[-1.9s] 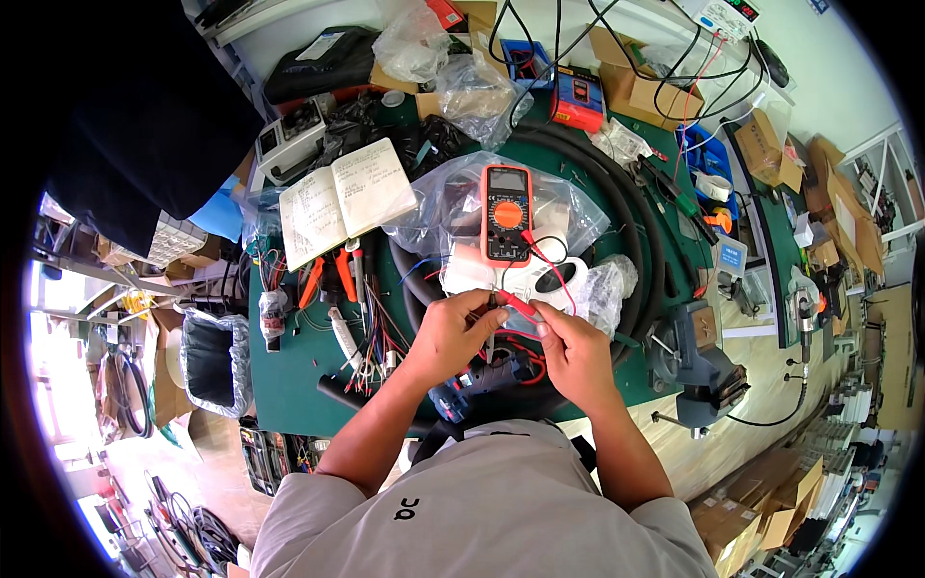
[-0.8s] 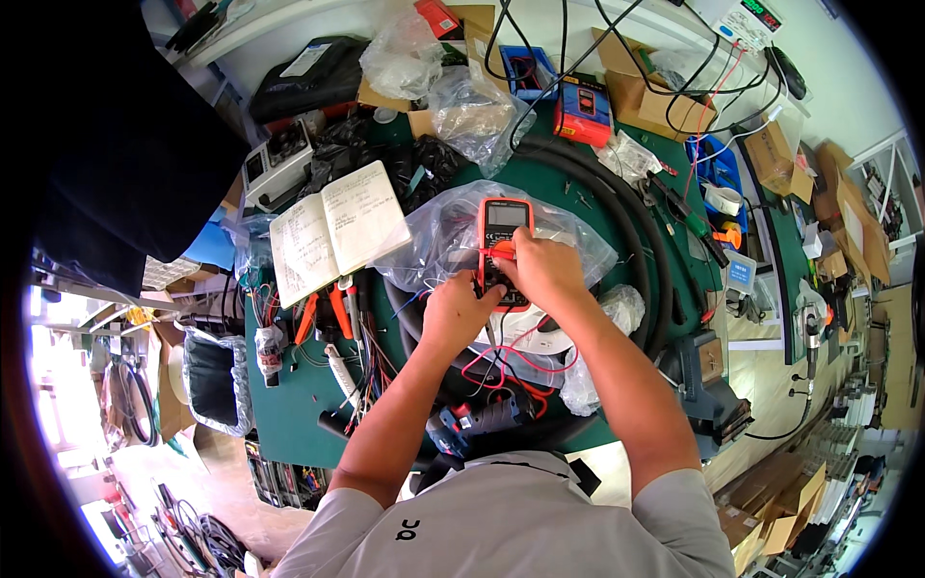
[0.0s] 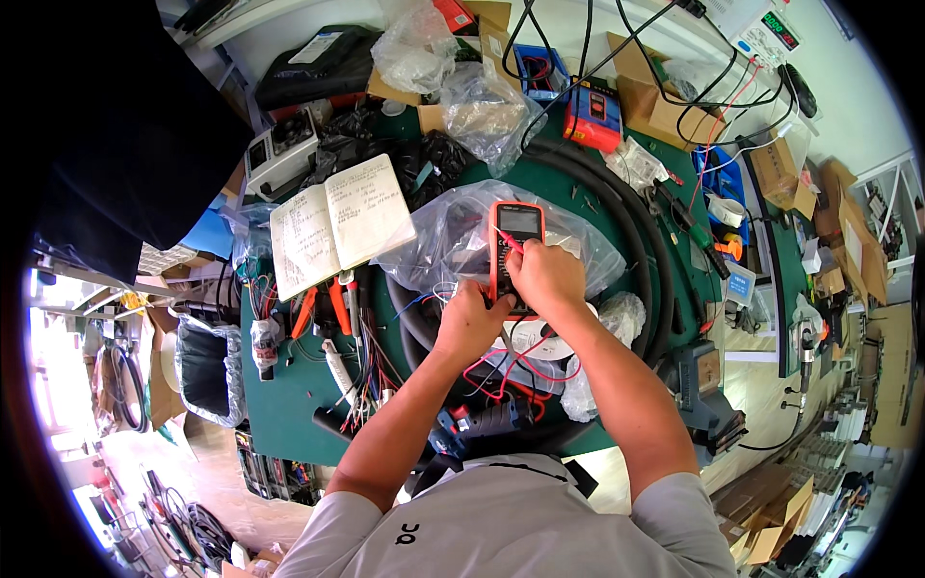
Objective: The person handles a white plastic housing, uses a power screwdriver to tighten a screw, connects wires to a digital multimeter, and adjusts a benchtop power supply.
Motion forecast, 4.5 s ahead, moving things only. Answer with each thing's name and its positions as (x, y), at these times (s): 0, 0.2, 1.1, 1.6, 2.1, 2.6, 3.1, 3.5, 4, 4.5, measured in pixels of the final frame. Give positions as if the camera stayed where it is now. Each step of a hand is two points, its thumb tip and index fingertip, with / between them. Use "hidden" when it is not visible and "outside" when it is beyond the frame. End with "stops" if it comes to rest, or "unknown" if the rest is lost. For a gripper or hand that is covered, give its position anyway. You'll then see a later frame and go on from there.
red test probe: (512, 243) (511, 245) (510, 249) (511, 250) (508, 252) (507, 255) (513, 269) (509, 310) (502, 344) (516, 337)
black test probe: (487, 299) (486, 300) (485, 300) (485, 299) (485, 298) (485, 297) (471, 309) (481, 326) (476, 343) (482, 349)
right hand: (514, 254)/(530, 263) (512, 258)/(531, 258) (518, 265)/(525, 247) (524, 261)/(519, 245) (528, 260)/(520, 249) (524, 265)/(520, 250) (520, 279)/(529, 273) (518, 320)/(527, 315) (494, 359)/(511, 363) (495, 350)/(502, 343)

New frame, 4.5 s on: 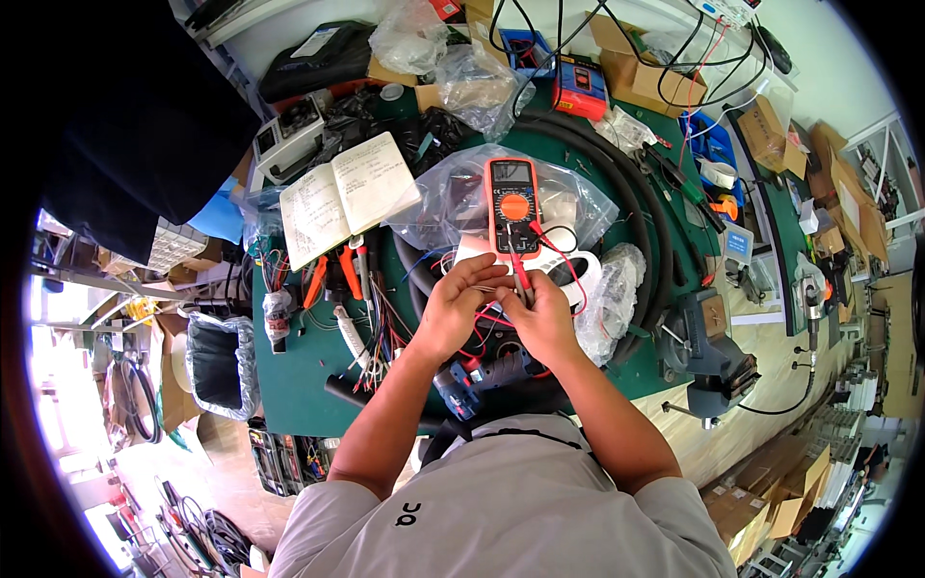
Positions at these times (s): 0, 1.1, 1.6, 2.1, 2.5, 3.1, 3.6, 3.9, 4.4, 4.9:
red test probe: (522, 279) (519, 267) (502, 288) (495, 290) (512, 286) (500, 299) (499, 296) (499, 297) (492, 301) (491, 301)
black test probe: (490, 292) (490, 292) (490, 266) (482, 267) (483, 268) (484, 265) (483, 264) (482, 266) stops
left hand: (477, 294)/(494, 259) (483, 279)/(485, 283) (475, 262)/(478, 261) (470, 248)/(474, 256) (460, 241)/(463, 250) (459, 242)/(462, 250) (457, 242)/(461, 245) (457, 244)/(460, 247) (452, 250)/(454, 254) (455, 250)/(456, 255)
right hand: (503, 291)/(509, 287) (498, 280)/(497, 290) (488, 301)/(500, 299) (484, 305)/(497, 303) (517, 290)/(522, 283) (506, 306)/(512, 299) (506, 305)/(512, 297) (505, 305)/(510, 296) stops

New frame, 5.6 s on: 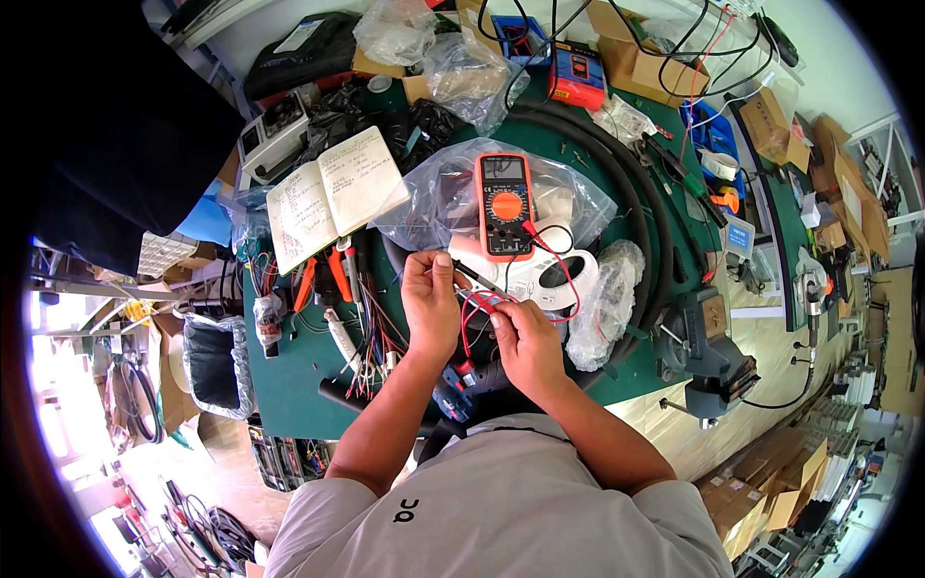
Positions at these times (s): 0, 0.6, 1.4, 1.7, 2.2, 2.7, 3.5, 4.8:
orange digital multimeter: (504, 205) (504, 205) (503, 195) (582, 208) (646, 331) (631, 308) stops
red test probe: (483, 303) (516, 321) (495, 346) (495, 346) hidden hidden hidden hidden
black test probe: (471, 273) (460, 283) (457, 346) (457, 346) hidden hidden hidden hidden
white plastic housing with wires: (525, 273) (525, 273) (525, 273) (516, 273) (541, 279) (689, 355) (579, 227) (618, 232)
left hand: (443, 253)/(445, 258) (430, 272)/(430, 275) (440, 285)/(429, 274) (466, 269)/(448, 254) (455, 226)/(449, 231) (569, 239)/(568, 220) (530, 131)/(537, 165) (624, 155)/(629, 160)
right hand: (496, 315)/(500, 310) (518, 330)/(526, 325) (478, 234)/(531, 182) (568, 241)/(606, 202) (617, 355)/(672, 326) (547, 322)/(618, 242) (511, 246)/(546, 215) (641, 152)/(635, 146)

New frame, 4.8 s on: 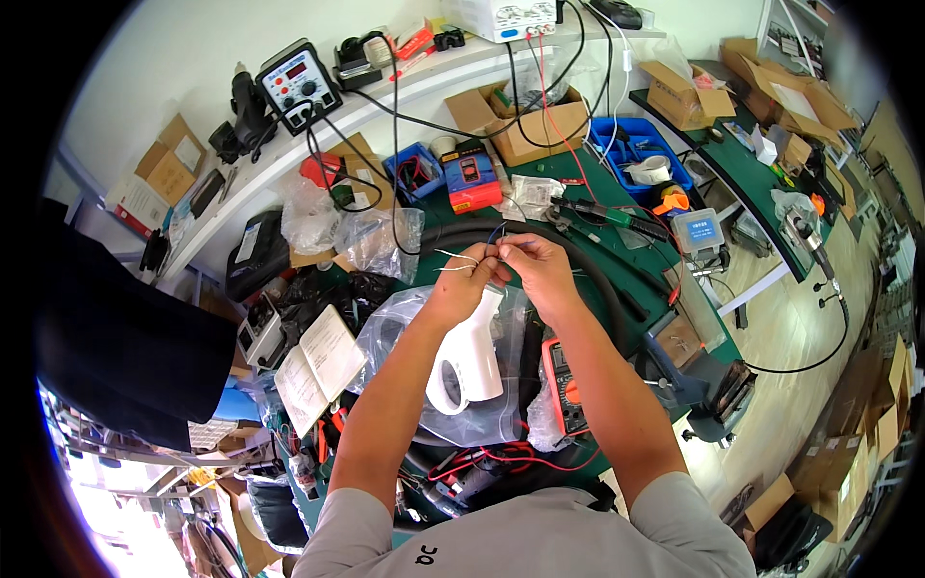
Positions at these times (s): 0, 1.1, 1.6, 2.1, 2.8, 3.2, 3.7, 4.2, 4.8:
white plastic housing with wires: (468, 354) (490, 345) (492, 341) (498, 343) (482, 354) (476, 355) (476, 354) (475, 355) (492, 345)
red alligator clip lead: (673, 295) (673, 295) hidden hidden (566, 234) (546, 240) (533, 248) stops
right hand: (504, 249)/(500, 245) (516, 256)/(518, 255) (667, 282)/(664, 281) (659, 293)/(667, 287) (568, 245)/(567, 240) (551, 250)/(551, 248) (539, 257)/(536, 257) (536, 257)/(533, 257) (676, 293)/(673, 294)

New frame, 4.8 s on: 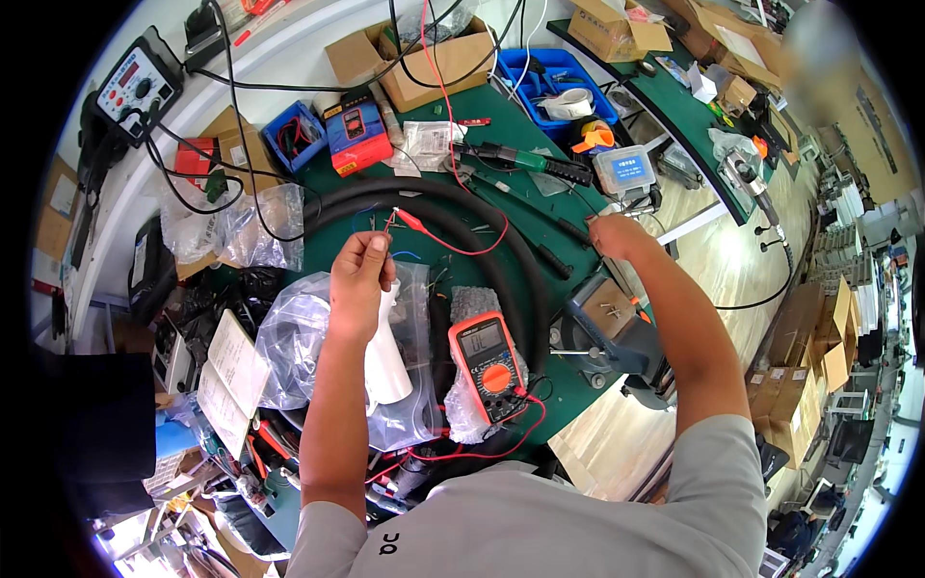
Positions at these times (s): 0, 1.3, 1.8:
red alligator clip lead: (410, 221) (402, 225) (388, 217)
black alligator clip lead: (596, 218) (478, 214) (437, 207)
right hand: (601, 243)/(597, 243) (479, 230)/(483, 228) (434, 219)/(432, 228)

